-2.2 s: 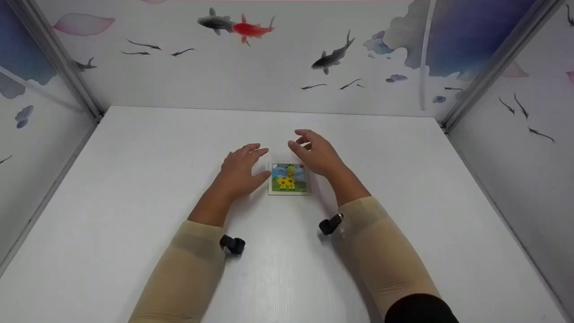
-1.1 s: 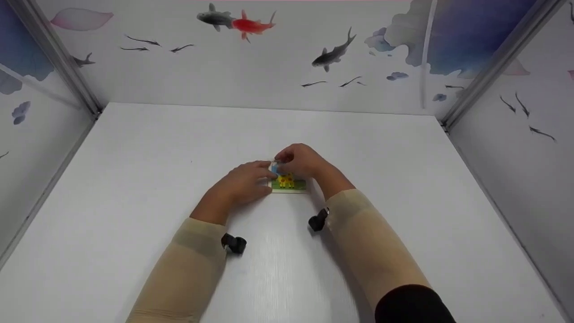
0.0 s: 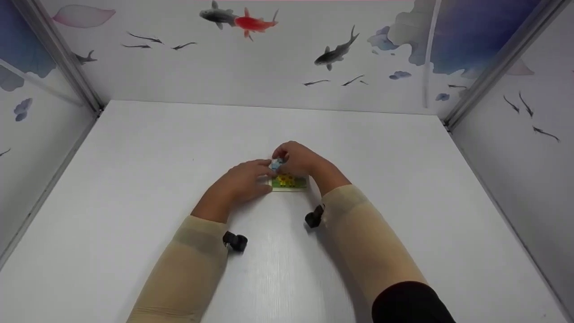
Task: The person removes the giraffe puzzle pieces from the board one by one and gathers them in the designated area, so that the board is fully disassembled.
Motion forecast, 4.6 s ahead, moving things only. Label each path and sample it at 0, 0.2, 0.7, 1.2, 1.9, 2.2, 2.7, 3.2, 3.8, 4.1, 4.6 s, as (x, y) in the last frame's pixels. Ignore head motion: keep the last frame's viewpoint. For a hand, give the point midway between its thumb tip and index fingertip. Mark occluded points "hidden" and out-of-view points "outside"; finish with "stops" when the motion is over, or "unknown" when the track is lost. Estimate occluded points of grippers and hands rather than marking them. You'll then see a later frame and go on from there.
blue puzzle piece with white cloud corner: (276, 165) (277, 164) (300, 152) (318, 155) stops
right hand: (280, 166) (281, 162) (308, 144) (328, 146) (331, 150) (328, 148) (295, 151) (288, 167) stops

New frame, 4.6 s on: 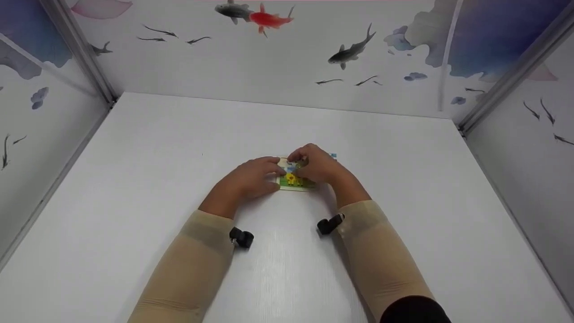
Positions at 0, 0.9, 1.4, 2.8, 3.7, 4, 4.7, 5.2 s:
giraffe head puzzle piece: (295, 164) (303, 159) (341, 150) (348, 158) stops
right hand: (296, 167) (310, 151) (349, 143) (346, 150) (309, 162) (309, 168) (309, 170) (312, 160)

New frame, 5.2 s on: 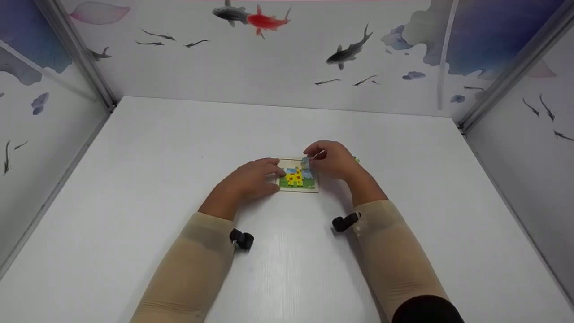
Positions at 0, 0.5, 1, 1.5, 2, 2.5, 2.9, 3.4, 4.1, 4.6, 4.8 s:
blue puzzle piece with red logo: (307, 162) (330, 149) (364, 153) (371, 159) stops
right hand: (312, 160) (333, 149) (369, 151) (379, 155) (378, 157) (368, 152) (331, 153) (301, 155) (292, 174) stops

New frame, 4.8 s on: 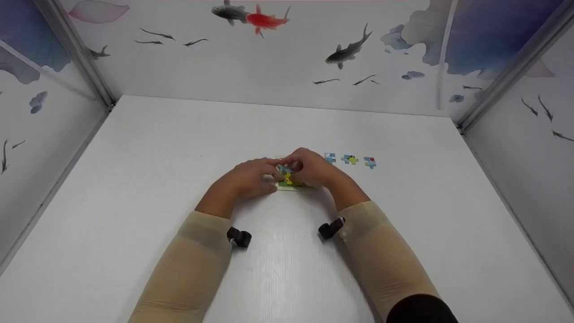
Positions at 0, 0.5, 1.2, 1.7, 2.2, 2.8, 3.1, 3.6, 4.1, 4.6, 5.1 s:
blue, green and yellow puzzle piece: (284, 171) (288, 168) (324, 163) (332, 170) (332, 173) hidden hidden hidden hidden hidden hidden
right hand: (290, 172) (294, 164) (331, 156) (339, 162) (339, 165) (315, 164) (303, 166) (301, 173) (301, 171) (301, 168) (300, 165)

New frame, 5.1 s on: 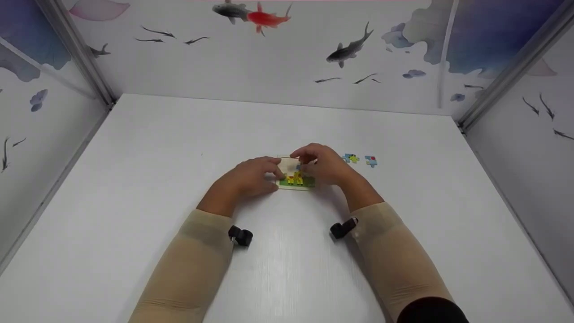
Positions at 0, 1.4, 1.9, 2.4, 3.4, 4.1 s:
yellow giraffe body puzzle piece: (297, 170) (353, 172) stops
right hand: (301, 164) (358, 163) (358, 166) (342, 162) (311, 174) (310, 175)

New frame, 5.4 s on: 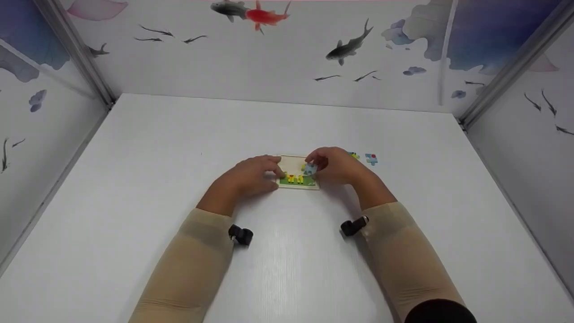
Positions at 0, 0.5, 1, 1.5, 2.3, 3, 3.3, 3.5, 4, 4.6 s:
pale blue sky puzzle piece: (309, 169) (311, 166) (336, 158) (371, 168) (373, 173) stops
right hand: (314, 171) (318, 163) (345, 158) (375, 165) (379, 170) (342, 159) (317, 161) (305, 164) (292, 177) (293, 181)

